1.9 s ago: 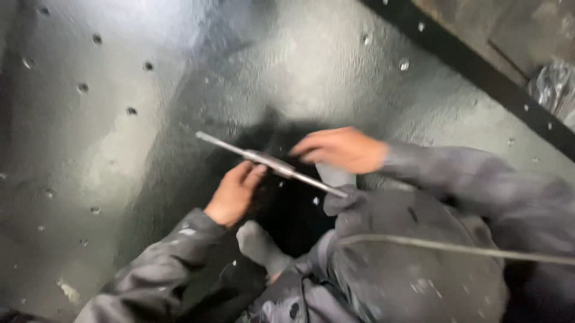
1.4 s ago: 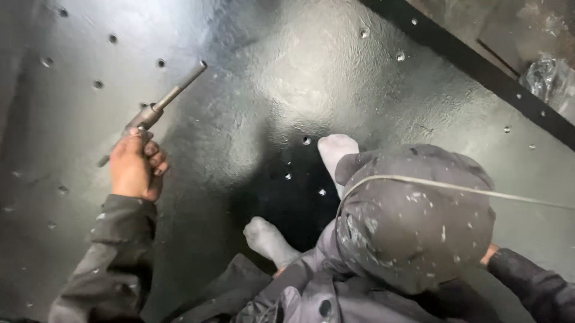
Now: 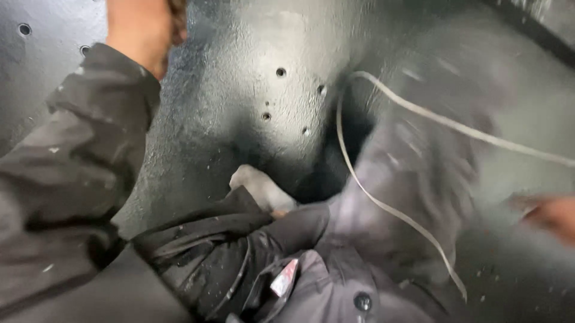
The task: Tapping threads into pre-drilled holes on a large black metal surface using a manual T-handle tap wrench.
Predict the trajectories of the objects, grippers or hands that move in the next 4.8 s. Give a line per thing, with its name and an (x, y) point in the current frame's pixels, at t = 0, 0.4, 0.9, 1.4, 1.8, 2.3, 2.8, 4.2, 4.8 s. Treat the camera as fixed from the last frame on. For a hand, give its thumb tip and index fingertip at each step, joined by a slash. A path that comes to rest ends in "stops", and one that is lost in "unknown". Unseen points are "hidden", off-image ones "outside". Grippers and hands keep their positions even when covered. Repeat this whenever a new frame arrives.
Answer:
steel T-handle tap wrench: hidden outside (354, 86) (292, 94) (265, 110) (266, 110) (263, 110) (263, 113) (252, 113)
left hand: outside/(179, 9) (293, 13)/(292, 10) (321, 82)/(331, 95) (273, 128)/(276, 122) (252, 127)/(252, 122) (243, 124)/(241, 118) (253, 120)/(251, 114) (180, 136)/(165, 134) (179, 135)/(164, 133)
right hand: (503, 215)/(497, 191) outside (345, 71)/(320, 72) (291, 102)/(286, 90) (263, 116)/(260, 106) (263, 115)/(261, 106) (256, 113)/(261, 105) (279, 120)/(279, 109) (259, 117)/(247, 119)

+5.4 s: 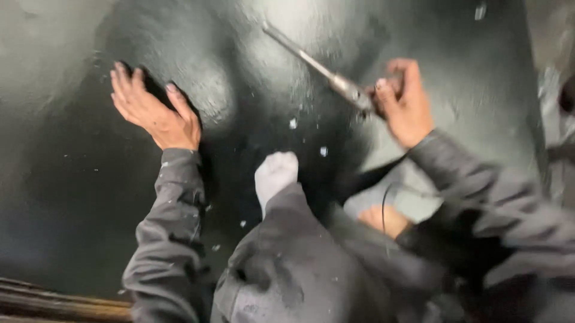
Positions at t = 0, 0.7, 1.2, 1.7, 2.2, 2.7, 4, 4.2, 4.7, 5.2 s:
left hand: (170, 85)/(138, 69) (171, 93)/(134, 77) (317, 130)/(302, 107) (419, 41)/(409, 16) (289, 102)/(291, 85) (372, 41)/outside (308, 146)/(314, 125) (291, 123)/(297, 111) unknown
right hand: (385, 85)/(393, 78) (274, 140)/(263, 148) (401, 50)/(413, 54) (320, 175)/(321, 163) (404, 78)/(404, 76) (374, 119)/(382, 106) (386, 42)/(412, 35) (396, 59)/(421, 68) (305, 134)/(313, 121) (377, 72)/(389, 24)

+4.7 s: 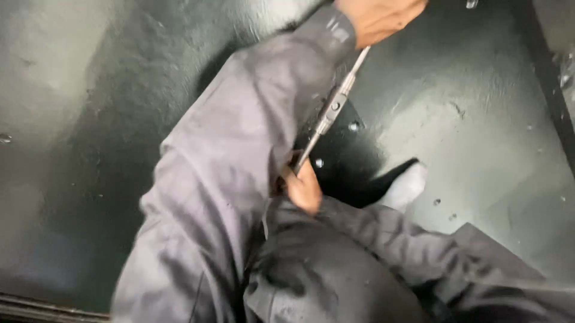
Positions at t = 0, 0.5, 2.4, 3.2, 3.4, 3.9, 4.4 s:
steel T-handle tap wrench: (335, 106) (331, 109) (323, 111) (329, 108) (322, 123) (326, 115) (330, 119)
right hand: (290, 153)/(299, 138) (353, 87)/(360, 38) (339, 55)/(342, 27) (338, 148)/(343, 157) (292, 162)/(290, 170) (353, 151)/(361, 167) unknown

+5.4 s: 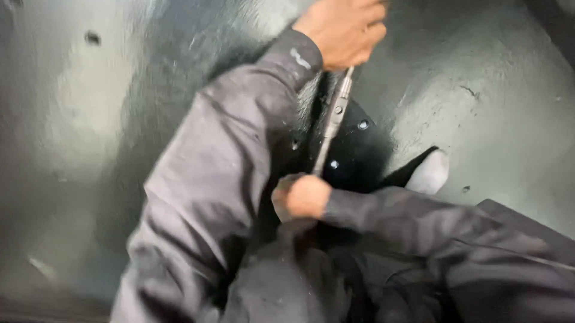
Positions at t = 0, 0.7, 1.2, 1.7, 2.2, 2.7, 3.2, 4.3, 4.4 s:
steel T-handle tap wrench: (339, 109) (346, 91) (329, 110) (329, 115) (325, 107) (326, 110) (337, 113) (336, 123) (324, 124)
left hand: (367, 51)/(364, 36) (335, 160)/(317, 155) (109, 80)/(123, 69) (130, 110)/(94, 103) (130, 110)/(92, 106) (127, 114)/(91, 110) (134, 114)/(99, 109) stops
right hand: (290, 198)/(291, 192) (343, 37)/(363, 14) (272, 187)/(277, 183) (394, 174)/(387, 159) (389, 142)/(380, 147) (335, 98)/(335, 99) (246, 205)/(239, 194) (314, 105)/(324, 75) (282, 179)/(287, 138)

